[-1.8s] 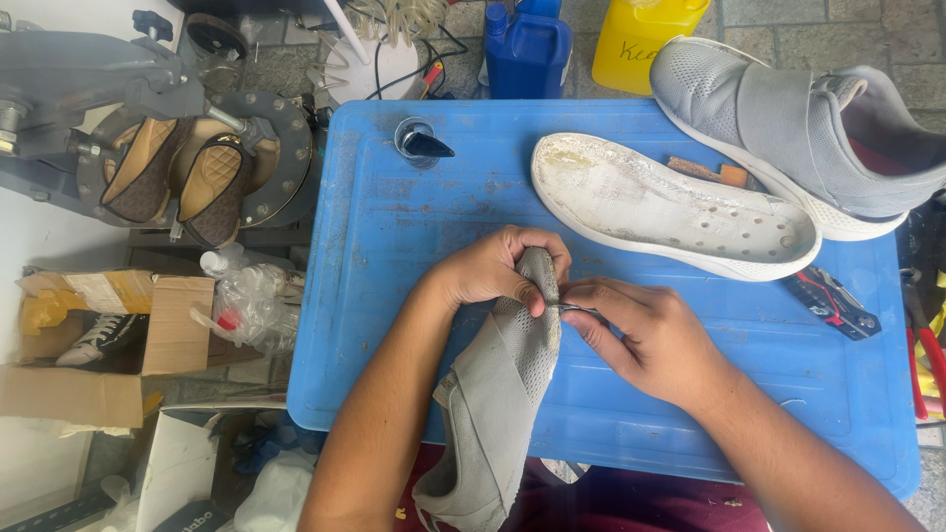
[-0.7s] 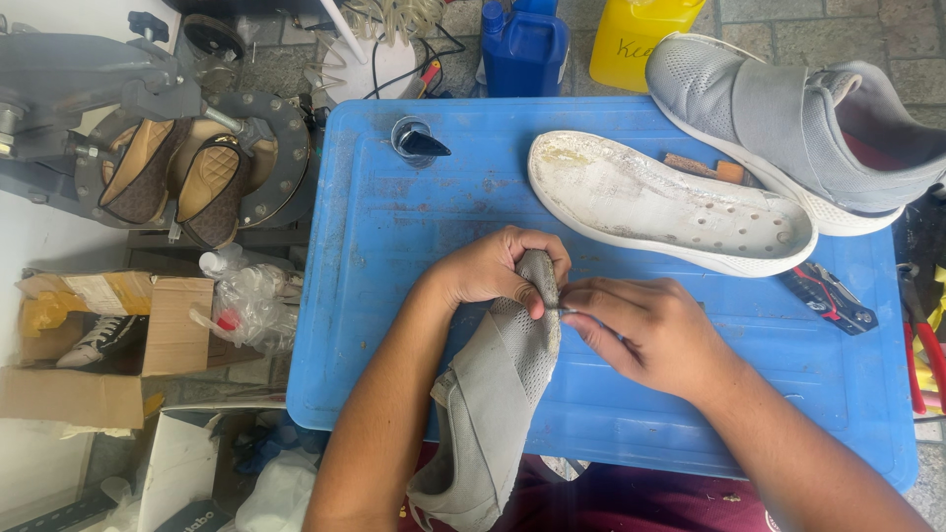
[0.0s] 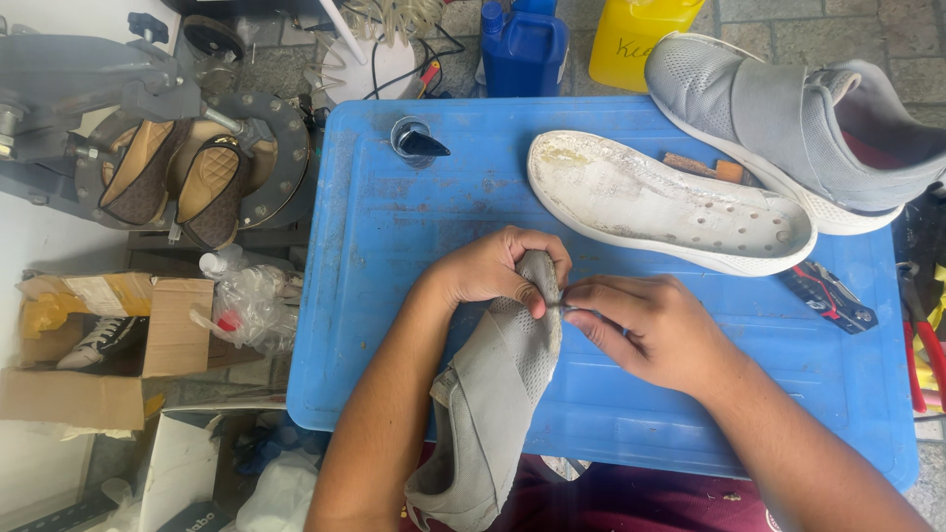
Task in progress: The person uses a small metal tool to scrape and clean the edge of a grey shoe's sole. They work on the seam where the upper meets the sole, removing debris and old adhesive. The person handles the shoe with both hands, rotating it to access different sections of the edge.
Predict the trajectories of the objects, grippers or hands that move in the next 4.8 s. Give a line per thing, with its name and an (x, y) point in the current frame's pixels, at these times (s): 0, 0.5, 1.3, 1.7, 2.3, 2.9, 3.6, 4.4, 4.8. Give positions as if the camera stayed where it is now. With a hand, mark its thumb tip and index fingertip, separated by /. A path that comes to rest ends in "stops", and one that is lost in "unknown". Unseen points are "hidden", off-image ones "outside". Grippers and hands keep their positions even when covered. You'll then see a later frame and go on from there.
small metal scraping blade: (576, 309) (572, 309) (565, 303) (561, 313) (563, 306) (564, 313) (563, 309) (560, 316) (559, 324)

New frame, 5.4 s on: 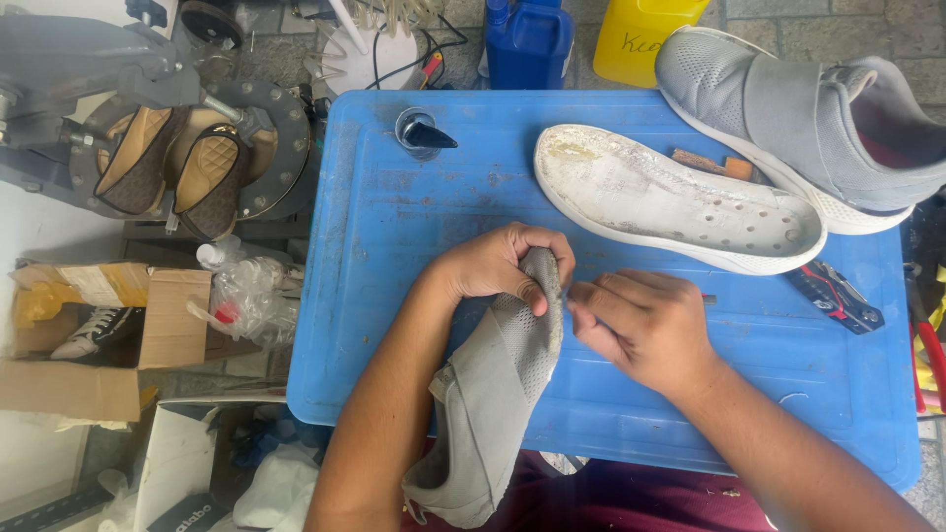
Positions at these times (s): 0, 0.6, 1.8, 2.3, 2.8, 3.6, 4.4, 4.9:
grey shoe upper without sole: (491, 390) (490, 392) (492, 390) (498, 389) (506, 393) (500, 382) (433, 311) (467, 315)
small metal scraping blade: (569, 297) (570, 288) (609, 342) (613, 348) (610, 360) (631, 345) (608, 330) (599, 306)
left hand: (543, 318)/(558, 280) (543, 322)/(557, 282) (546, 329)/(578, 263) (560, 335)/(605, 267) (571, 341)/(614, 273) (561, 273)/(591, 240) (538, 344)/(519, 289) (511, 314)/(489, 274)
right hand: (571, 315)/(578, 304) (573, 305)/(577, 293) (577, 333)/(575, 319) (582, 336)/(582, 312) (591, 357)/(597, 332) (576, 341)/(573, 308) (559, 319)/(564, 282) (595, 309)/(598, 289)

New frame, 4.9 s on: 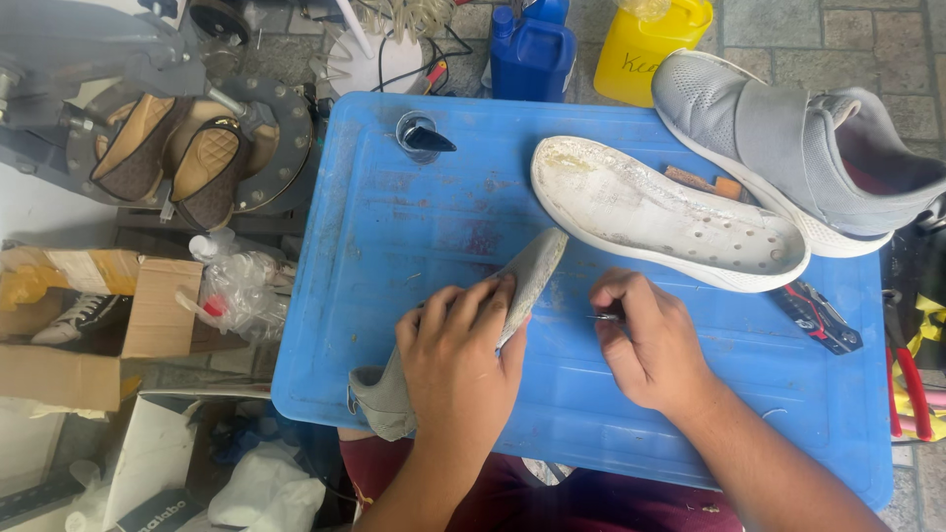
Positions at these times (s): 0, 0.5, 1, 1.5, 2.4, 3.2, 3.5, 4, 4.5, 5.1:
grey shoe upper without sole: (480, 318) (491, 307) (496, 297) (497, 301) (527, 298) (533, 320) stops
small metal scraping blade: (608, 316) (584, 300) (581, 294) (586, 288) (595, 314) (584, 308) (581, 307) (578, 305) (602, 292) (574, 304)
left hand: (523, 319)/(504, 279) (554, 306)/(548, 260) (561, 296)/(555, 259) (563, 293)/(552, 268) (559, 310)/(533, 287) (543, 292)/(540, 289) stops
right hand: (604, 319)/(607, 300) (580, 317)/(581, 288) (576, 309)/(577, 286) (583, 302)/(584, 284) (580, 321)/(589, 304) (567, 316)/(575, 295) (565, 315)/(575, 294) (569, 314)/(564, 292) (592, 301)/(587, 274) (569, 314)/(566, 292)

